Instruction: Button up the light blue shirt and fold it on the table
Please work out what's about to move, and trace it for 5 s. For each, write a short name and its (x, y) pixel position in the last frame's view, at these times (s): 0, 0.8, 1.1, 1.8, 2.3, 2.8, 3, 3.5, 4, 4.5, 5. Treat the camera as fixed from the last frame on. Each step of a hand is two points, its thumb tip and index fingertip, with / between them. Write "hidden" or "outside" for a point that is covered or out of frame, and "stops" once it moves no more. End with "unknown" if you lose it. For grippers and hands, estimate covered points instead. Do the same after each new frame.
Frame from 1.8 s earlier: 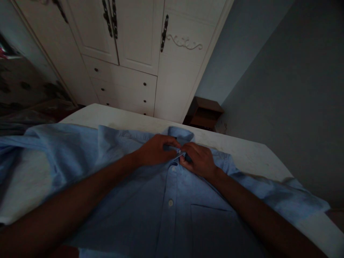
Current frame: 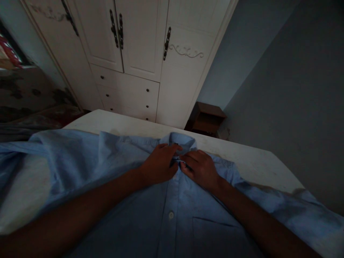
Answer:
left hand: (176, 163)/(183, 151) (179, 162)/(178, 160) (178, 161)/(180, 160) (177, 159)/(180, 157) (177, 160)/(180, 159) (177, 161)/(179, 159) (177, 161)/(181, 158) (177, 160)/(182, 160) (177, 161)/(182, 160) (177, 156)/(178, 156) (178, 154)/(177, 155)
right hand: (182, 162)/(180, 161) (183, 161)/(182, 161) (183, 161)/(181, 159) (182, 159)/(178, 156) (183, 159)/(180, 157) (185, 161)/(180, 159) (185, 160)/(181, 159) (185, 161)/(181, 159) (186, 161)/(182, 160) (186, 157)/(184, 155) (181, 161)/(177, 164)

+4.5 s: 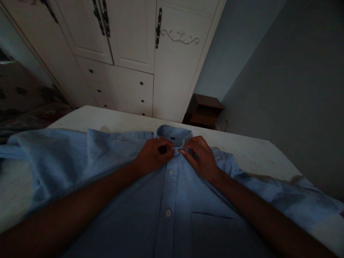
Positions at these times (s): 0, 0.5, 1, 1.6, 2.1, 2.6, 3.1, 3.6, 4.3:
right hand: (182, 152)/(181, 150) (177, 156)/(173, 159) (176, 155)/(177, 156) (178, 154)/(177, 156) (179, 161)/(173, 160) (182, 160)/(177, 158) (174, 154)/(175, 159) (176, 155)/(174, 158) (174, 156)/(174, 154)

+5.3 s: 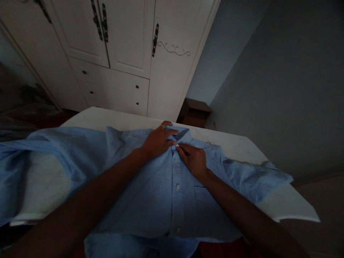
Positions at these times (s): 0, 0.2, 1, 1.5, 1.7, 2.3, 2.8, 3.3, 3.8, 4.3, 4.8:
left hand: (176, 142)/(177, 134) (175, 144)/(178, 141) (175, 147)/(176, 141) (176, 150)/(180, 141) (177, 151)/(181, 143) (177, 146)/(177, 147) (174, 144)/(175, 146) (175, 144)/(175, 146) (176, 149)/(179, 146) (171, 141)/(180, 138) (167, 135)/(171, 134)
right hand: (178, 148)/(176, 148) (177, 148)/(176, 148) (178, 146)/(176, 143) (179, 149)/(178, 148) (179, 151)/(179, 149) (180, 148)/(179, 145) (177, 149)/(176, 146) (178, 148)/(174, 147) (178, 145)/(178, 143) (181, 144)/(180, 144) (188, 141)/(185, 142)

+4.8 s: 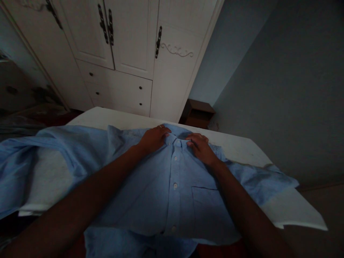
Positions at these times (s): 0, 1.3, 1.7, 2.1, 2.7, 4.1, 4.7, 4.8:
light blue button-up shirt: (175, 186) (171, 182) (170, 175) (171, 179) (170, 179) stops
left hand: (167, 134)/(171, 134) (166, 128)/(164, 123) (166, 121)/(166, 121) (148, 128)/(141, 127) (117, 120)/(111, 125) (147, 122)/(143, 128) (142, 130)/(143, 132) (141, 129)/(142, 131)
right hand: (187, 141)/(184, 142) (191, 138)/(191, 138) (191, 130)/(193, 126) (202, 137)/(205, 141) (228, 146)/(232, 151) (196, 135)/(193, 137) (195, 140)/(193, 141) (195, 139)/(193, 141)

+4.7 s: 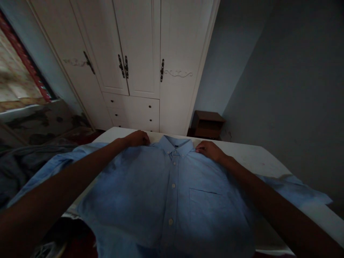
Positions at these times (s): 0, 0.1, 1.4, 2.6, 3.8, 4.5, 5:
light blue button-up shirt: (173, 191) (173, 191) (171, 193) (166, 191) (177, 185) (171, 192) (167, 195)
left hand: (147, 144)/(149, 146) (147, 143)/(148, 145) (169, 140)/(165, 134) (186, 155)/(183, 146) (163, 132)/(163, 133) unknown
right hand: (197, 150)/(195, 151) (197, 150)/(196, 152) (261, 173)/(248, 166) unknown

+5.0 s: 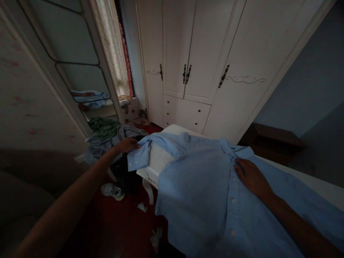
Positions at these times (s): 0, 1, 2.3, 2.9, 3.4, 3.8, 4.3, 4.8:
light blue button-up shirt: (220, 199) (239, 225) (237, 231) (233, 221) (223, 217) (221, 204) (219, 203) (227, 206)
left hand: (140, 145)/(138, 146) (288, 230)/(271, 223) (174, 148)/(173, 145) (179, 151)/(176, 150) (176, 157)/(177, 149) (170, 149)/(173, 149) (172, 155)/(179, 154) (173, 156)/(174, 148)
right hand: (235, 166)/(232, 161) (282, 181)/(255, 187) (313, 235)/(310, 227) outside/(270, 250) (202, 142)/(203, 139) (188, 137)/(191, 137) (190, 133)/(190, 135) (212, 170)/(213, 167)

